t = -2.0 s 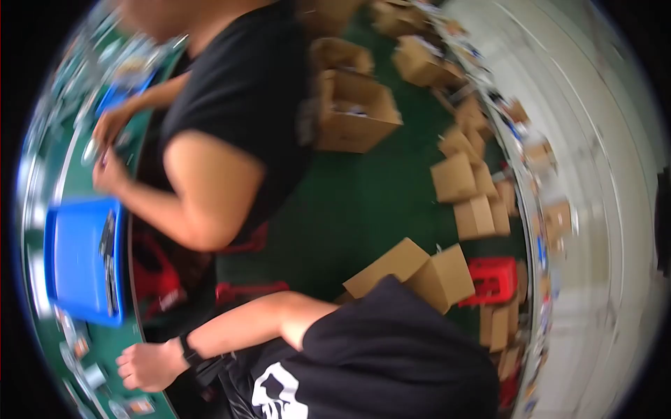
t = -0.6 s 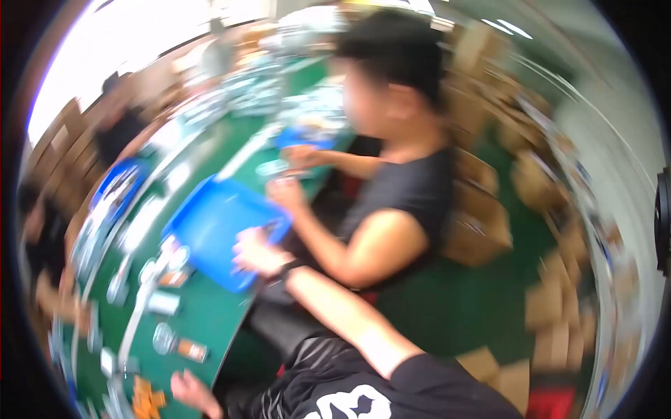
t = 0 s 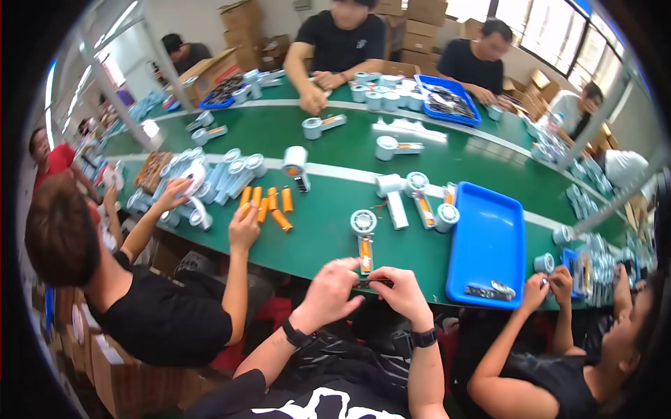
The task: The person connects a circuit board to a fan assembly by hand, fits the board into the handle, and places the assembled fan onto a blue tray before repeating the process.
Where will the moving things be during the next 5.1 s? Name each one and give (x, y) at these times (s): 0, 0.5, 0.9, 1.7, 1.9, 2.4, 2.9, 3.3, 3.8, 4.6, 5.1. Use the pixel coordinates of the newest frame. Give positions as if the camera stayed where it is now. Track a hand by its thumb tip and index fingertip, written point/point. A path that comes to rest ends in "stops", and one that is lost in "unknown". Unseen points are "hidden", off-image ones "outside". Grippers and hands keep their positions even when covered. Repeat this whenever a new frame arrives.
black circuit board: (367, 281) (331, 272) (334, 255) (346, 253) (344, 261) (338, 256) (334, 253) (337, 257) (320, 239) (346, 240) (352, 241)
left hand: (359, 288)/(351, 281) (331, 280)/(316, 279) (339, 259)/(322, 252) (365, 254)/(346, 251) (364, 260)/(345, 260) (357, 257)/(337, 260) (350, 251)/(333, 257) (351, 256)/(331, 262) (332, 236)/(317, 244) (346, 247)/(346, 239) (348, 246)/(351, 239)
right hand: (375, 279)/(374, 274) (352, 262)/(370, 254) (369, 251)/(375, 241) (368, 259)/(369, 255) (369, 259)/(371, 255) (364, 264)/(368, 261) (362, 264)/(364, 261) (372, 253)/(376, 252) (373, 251)/(376, 250) (359, 242)/(358, 238) (357, 242)/(358, 240)

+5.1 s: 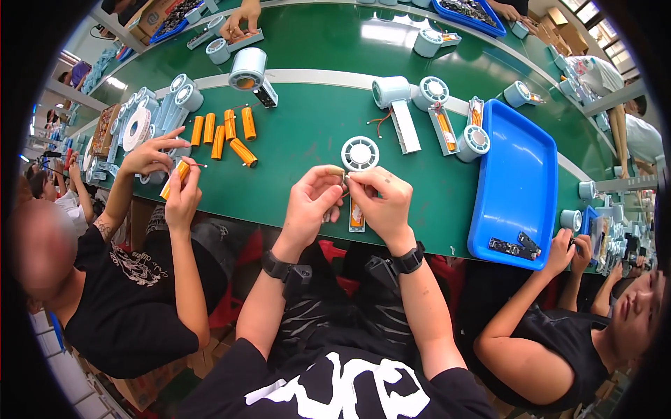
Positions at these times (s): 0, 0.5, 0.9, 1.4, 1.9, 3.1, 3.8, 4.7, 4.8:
black circuit board: (343, 184) (313, 184) (327, 185) (348, 165) (355, 177) (332, 188) (332, 186) (336, 187) (339, 187)
light blue fan assembly with orange battery: (359, 173) (361, 175) (347, 166) (366, 164) (369, 161) (352, 173) (350, 171) (351, 172) (355, 172)
left hand: (338, 185)/(342, 172) (301, 171)/(291, 160) (337, 199)/(327, 170) (354, 177)/(349, 156) (348, 169)/(349, 163) (329, 189)/(336, 171) (329, 190)/(333, 170) (330, 192)/(341, 176) (331, 189)/(342, 174)
right hand: (351, 179)/(352, 177) (355, 180)/(357, 177) (346, 176)/(347, 170) (362, 171)/(364, 169) (361, 169)/(364, 168) (343, 183)/(347, 181) (342, 182)/(346, 183) (347, 187)/(350, 181) (350, 185)/(352, 180)

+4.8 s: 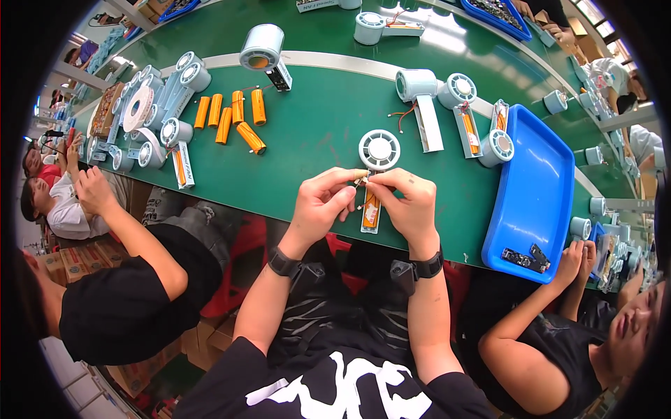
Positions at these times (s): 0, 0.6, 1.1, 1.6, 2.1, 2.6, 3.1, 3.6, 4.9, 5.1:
black circuit board: (358, 185) (382, 178) (374, 172) (380, 203) (385, 236) (400, 201) (404, 200) (414, 209) (407, 199) (405, 199)
light blue fan assembly with orange battery: (376, 171) (394, 163) (387, 160) (393, 159) (380, 171) (374, 169) stops
left hand: (349, 188)/(362, 172) (370, 185)/(382, 175) (367, 181)/(378, 169) (372, 178)/(372, 162) (365, 224)/(373, 204) (353, 195)/(348, 177) (358, 197)/(362, 185) (388, 193)/(394, 184) (384, 196)/(393, 188) (382, 194)/(391, 186)
right hand: (369, 185)/(372, 180) (391, 173)/(394, 174) (386, 168)/(387, 169) (393, 174)/(396, 162) (379, 215)/(394, 195) (391, 203)/(400, 183) (399, 200)/(403, 184) (407, 196)/(408, 181) (388, 197)/(399, 180) (388, 197)/(398, 179)

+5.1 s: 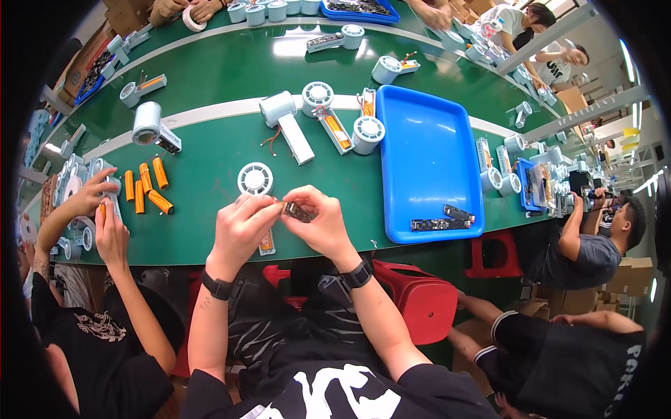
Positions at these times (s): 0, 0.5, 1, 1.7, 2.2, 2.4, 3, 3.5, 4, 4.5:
black circuit board: (298, 213) (298, 205) (300, 207) (299, 213) (300, 225) (301, 224) (301, 226) (300, 230) (295, 230) (292, 232)
left hand: (275, 215)/(277, 205) (279, 208)/(277, 201) (285, 210)/(282, 204) (285, 217)/(280, 208) (285, 223)/(280, 213) (286, 229)/(281, 213) (284, 231)/(281, 215) (282, 233)/(277, 217) (283, 229)/(275, 213) (277, 230)/(267, 212)
right hand: (283, 216)/(286, 197) (295, 212)/(292, 196) (298, 213)/(297, 199) (295, 222)/(296, 207) (291, 236)/(299, 218) (288, 241)/(300, 220) (288, 246)/(295, 222) (289, 247)/(295, 224) (291, 244)/(289, 221) (289, 240)/(287, 219)

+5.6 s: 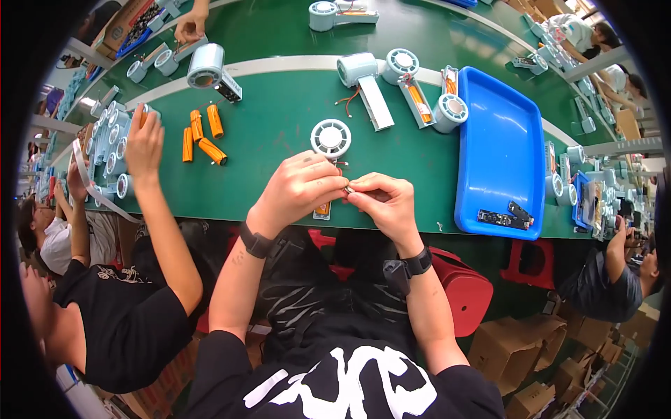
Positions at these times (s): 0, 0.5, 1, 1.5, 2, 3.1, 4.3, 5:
black circuit board: (351, 191) (365, 165) (369, 161) (363, 180) (358, 196) (358, 171) (355, 173) hidden
left hand: (340, 196)/(343, 181) (321, 188)/(319, 173) (330, 176)/(328, 162) (327, 171)/(322, 160) (334, 162)/(337, 154) (341, 178)/(344, 169) (344, 171)/(342, 161) (341, 181)/(356, 169)
right hand: (348, 197)/(349, 185) (343, 170)/(347, 139) (347, 165)/(353, 135) (347, 176)/(352, 155) (343, 195)/(351, 181) (358, 177)/(358, 161) (357, 181)/(356, 165) (360, 179)/(355, 169)

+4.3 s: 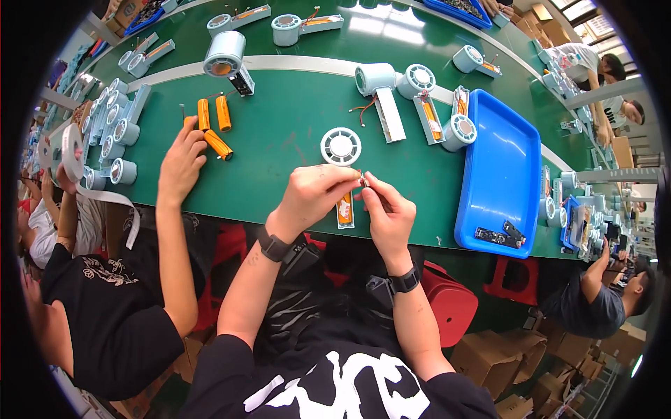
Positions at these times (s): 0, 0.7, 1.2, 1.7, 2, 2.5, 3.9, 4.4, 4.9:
light blue fan assembly with orange battery: (233, 22) (233, 22) (233, 22) (233, 22) (233, 22) (233, 22) (233, 22) (358, 21) (348, 46)
left hand: (355, 180)/(355, 169) (351, 189)/(368, 179) (352, 195)/(361, 189) (361, 191)/(370, 181) (356, 189)/(363, 180) (344, 186)/(346, 170) (325, 173)/(322, 159) (387, 31)/(391, 20) (346, 42)/(356, 21)
right hand: (365, 190)/(365, 174) (369, 189)/(364, 178) (369, 194)/(362, 182) (369, 189)/(365, 183) (366, 190)/(364, 187) (355, 191)/(358, 178) (346, 199)/(341, 186) (340, 207)/(333, 187) (332, 207)/(325, 185)

